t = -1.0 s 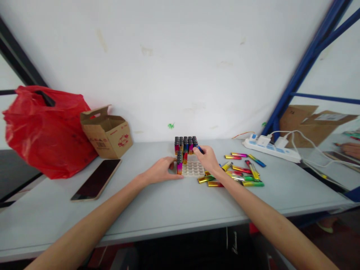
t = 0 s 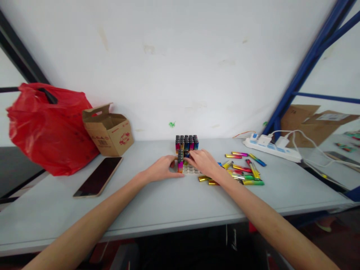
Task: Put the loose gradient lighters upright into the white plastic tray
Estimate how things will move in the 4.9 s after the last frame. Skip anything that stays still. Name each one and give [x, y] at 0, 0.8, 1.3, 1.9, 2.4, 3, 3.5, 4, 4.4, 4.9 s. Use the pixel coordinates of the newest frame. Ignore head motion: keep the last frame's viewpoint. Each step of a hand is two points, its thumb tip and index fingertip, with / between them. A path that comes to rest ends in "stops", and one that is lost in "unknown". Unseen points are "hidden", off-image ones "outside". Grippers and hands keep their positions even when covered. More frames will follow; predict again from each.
magenta-gold gradient lighter: [240, 154] [238, 153] [218, 141] [200, 151] [201, 153] [188, 160] stops
red-gold gradient lighter: [233, 156] [233, 156] [233, 156] [233, 156] [233, 156] [233, 156] [233, 156] [232, 156] [228, 146] [200, 146]
right hand: [183, 159]/[189, 161] [243, 155]/[240, 155] [219, 137]/[218, 133] [198, 142]/[197, 149] [198, 144]/[200, 157] [188, 155]/[189, 158] [187, 160]/[192, 163] [235, 157]/[234, 155] [229, 144]/[228, 143] [197, 139]/[200, 148]

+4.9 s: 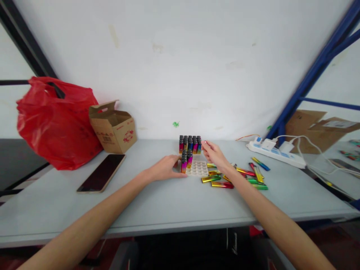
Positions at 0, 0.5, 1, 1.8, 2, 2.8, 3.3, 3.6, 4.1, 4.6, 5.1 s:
red-gold gradient lighter: [205, 147] [207, 152] [208, 152] [190, 163] [189, 163] [189, 163] [189, 163] [189, 163] [189, 163] hidden hidden
blue-gold gradient lighter: [261, 164] [261, 164] [261, 164] [261, 164] [261, 164] [251, 149] [206, 149] [208, 151] [206, 155] [193, 165] [191, 164]
right hand: [202, 139]/[204, 148] [199, 148]/[205, 157] [199, 150]/[207, 159] [188, 166]/[193, 167] [194, 162]/[198, 166] [244, 151]/[247, 150] [205, 142]/[202, 145] [200, 147]/[206, 157] [198, 152]/[203, 161] [191, 163]/[194, 168] [186, 169]/[190, 168]

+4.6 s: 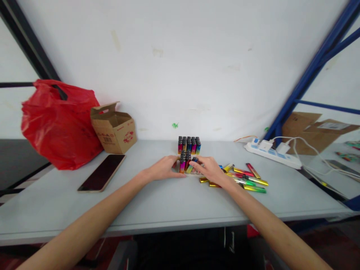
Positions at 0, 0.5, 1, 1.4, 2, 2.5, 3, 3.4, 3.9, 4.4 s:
blue-gold gradient lighter: [215, 166] [215, 166] [214, 165] [215, 155] [207, 149] [207, 151] [203, 156] [195, 157] stops
green-gold gradient lighter: [205, 180] [205, 180] [205, 180] [205, 180] [205, 180] [205, 180] [205, 180] [205, 180] [205, 180] [211, 164]
right hand: [189, 163]/[193, 168] [185, 169]/[189, 169] [206, 163]/[207, 163] [210, 154]/[209, 155] [202, 142]/[201, 151] [200, 148]/[205, 157] [195, 151]/[200, 158] [192, 158]/[195, 161] [206, 175]/[208, 172] [211, 167]/[209, 166]

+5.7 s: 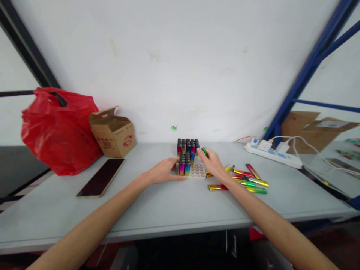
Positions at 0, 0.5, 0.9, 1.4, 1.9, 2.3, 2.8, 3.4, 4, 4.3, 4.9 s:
green-gold gradient lighter: [205, 152] [196, 161] [192, 160] [193, 160] [193, 160] [193, 160] [193, 160] [193, 160] hidden hidden hidden
red-gold gradient lighter: [253, 171] [253, 171] [253, 171] [249, 163] [245, 156] [210, 141] [203, 155] [199, 164] [193, 162] stops
right hand: [199, 149]/[202, 158] [193, 159]/[199, 165] [190, 162]/[195, 164] [229, 156]/[230, 160] [237, 157]/[238, 159] [204, 139]/[208, 148] [196, 151]/[201, 162] [194, 161]/[199, 167] [191, 167]/[196, 167] [200, 157]/[204, 162] [229, 169]/[227, 167]

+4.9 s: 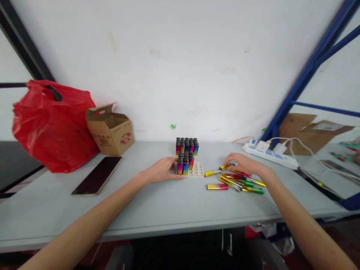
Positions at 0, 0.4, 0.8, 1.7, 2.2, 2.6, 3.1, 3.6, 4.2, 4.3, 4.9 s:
silver-gold gradient lighter: [226, 167] [218, 147] [204, 151] [204, 153] [194, 166] [192, 164] stops
red-gold gradient lighter: [242, 173] [242, 173] [242, 173] [242, 173] [242, 173] [242, 173] [242, 173] [232, 154] [202, 153] [205, 152] [205, 154]
right hand: [227, 169]/[225, 167] [218, 144]/[216, 147] [202, 144]/[201, 152] [198, 151]/[204, 161] [192, 163]/[197, 169] [191, 166]/[198, 170] [234, 172]/[232, 168] [231, 153]/[228, 155] [199, 150]/[199, 157] [199, 149]/[203, 158] [200, 151]/[202, 160]

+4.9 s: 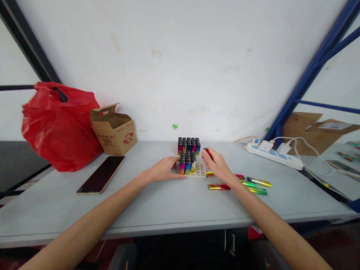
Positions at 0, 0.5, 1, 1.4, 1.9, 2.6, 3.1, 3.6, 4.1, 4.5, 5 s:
red-gold gradient lighter: [207, 153] [197, 165] [195, 167] [190, 170] stops
silver-gold gradient lighter: [214, 172] [214, 172] [214, 172] [214, 172] [213, 160] [208, 148] [207, 150] [200, 160] [196, 160] stops
gold gradient lighter: hidden hidden hidden [233, 179] [233, 179] hidden hidden hidden hidden [233, 178] [229, 169]
right hand: [202, 151]/[204, 160] [193, 165]/[201, 173] [190, 169]/[196, 171] [210, 164]/[210, 164] [212, 160]/[212, 161] [204, 145]/[205, 154] [202, 147]/[207, 158] [196, 155]/[202, 162] [198, 161]/[197, 161] [228, 180]/[231, 178] [229, 172]/[229, 176]

